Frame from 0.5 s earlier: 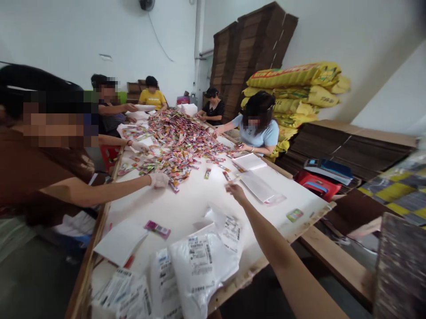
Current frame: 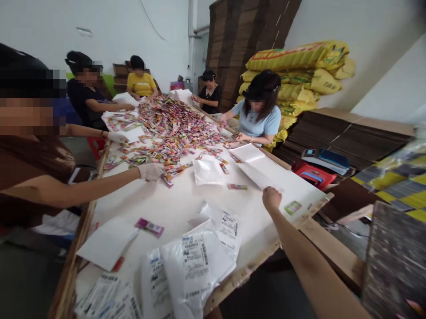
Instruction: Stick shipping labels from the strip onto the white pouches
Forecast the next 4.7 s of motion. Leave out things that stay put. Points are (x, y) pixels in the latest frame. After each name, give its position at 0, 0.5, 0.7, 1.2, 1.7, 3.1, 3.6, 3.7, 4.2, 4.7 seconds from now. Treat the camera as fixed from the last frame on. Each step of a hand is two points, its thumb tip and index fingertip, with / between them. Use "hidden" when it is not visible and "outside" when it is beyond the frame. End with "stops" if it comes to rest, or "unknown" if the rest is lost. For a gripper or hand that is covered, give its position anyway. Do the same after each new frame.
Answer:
strip of shipping labels: (110, 300) (110, 300) (110, 300) (110, 300) (110, 300) (110, 300) (110, 300) outside outside outside
white pouch: (194, 269) (194, 269) (194, 269) (194, 269) (194, 269) hidden (173, 291) stops
white pouch: (260, 176) (256, 172) (180, 237) outside outside outside (224, 268) (221, 270) outside outside
right hand: (267, 190)/(266, 191) (256, 127)/(259, 127) (191, 197)/(191, 197) outside outside outside (218, 295)/(232, 307) (216, 311)/outside outside outside

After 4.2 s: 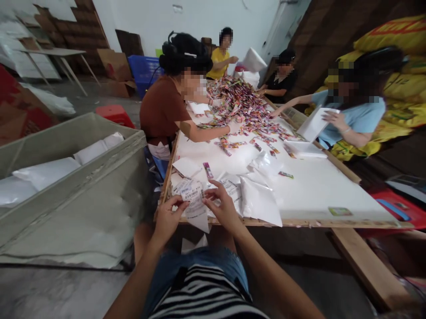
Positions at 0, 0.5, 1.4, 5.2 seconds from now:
strip of shipping labels: (192, 202) (193, 205) (186, 207) (177, 217)
left hand: (187, 203)/(187, 203) (188, 201)/(193, 197) (181, 197)/(179, 191) (173, 211)/(171, 204)
right hand: (206, 200)/(208, 187) (203, 217)/(197, 206) (267, 187)/(269, 186) (238, 196)/(239, 185)

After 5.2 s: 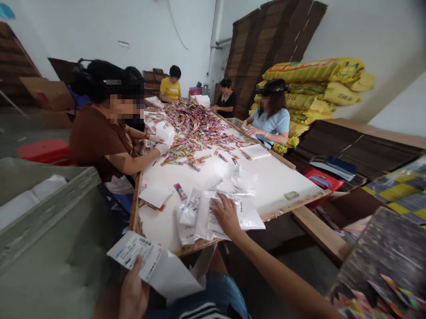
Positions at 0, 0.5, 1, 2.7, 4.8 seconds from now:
strip of shipping labels: (152, 263) (161, 249) (184, 239) hidden hidden
white pouch: (230, 215) (223, 209) (215, 209) (215, 209) hidden
white pouch: (244, 180) (244, 180) (251, 171) (241, 208) hidden
left hand: (145, 258)/(142, 249) (159, 250)/(153, 241) (184, 235)/(178, 228) unknown
right hand: (213, 213)/(211, 201) (214, 202)/(214, 184) (257, 168)/(258, 173) (249, 178)/(250, 179) unknown

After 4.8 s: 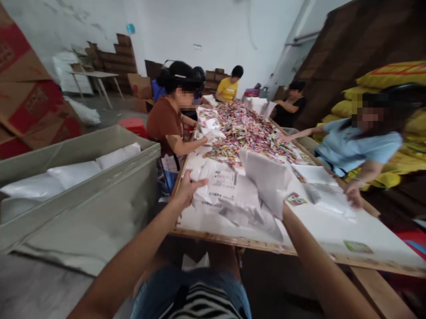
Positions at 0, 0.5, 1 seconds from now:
stack of labelled white pouches: (234, 191) outside outside
left hand: (208, 179)/(198, 171) outside outside

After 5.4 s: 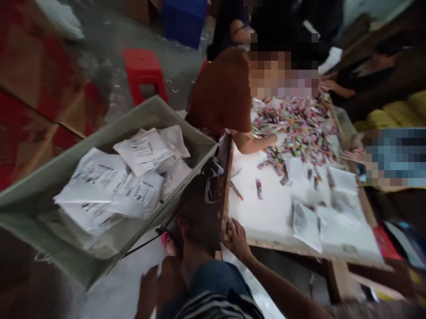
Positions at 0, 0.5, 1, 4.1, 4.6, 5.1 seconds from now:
grey-green fabric bin: (110, 191) (110, 191) (110, 191) (122, 207) (98, 206) (71, 206)
flat empty white pouches: hidden (262, 287) (252, 290) (236, 259) stops
right hand: (227, 242)/(231, 225) (231, 265)/(241, 267) (234, 274)/(237, 276) unknown

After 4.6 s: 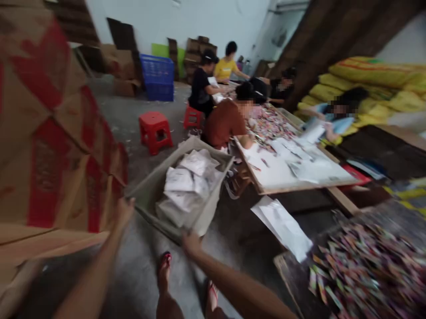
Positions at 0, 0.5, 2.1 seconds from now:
grey-green fabric bin: (189, 195) (170, 199) (193, 233)

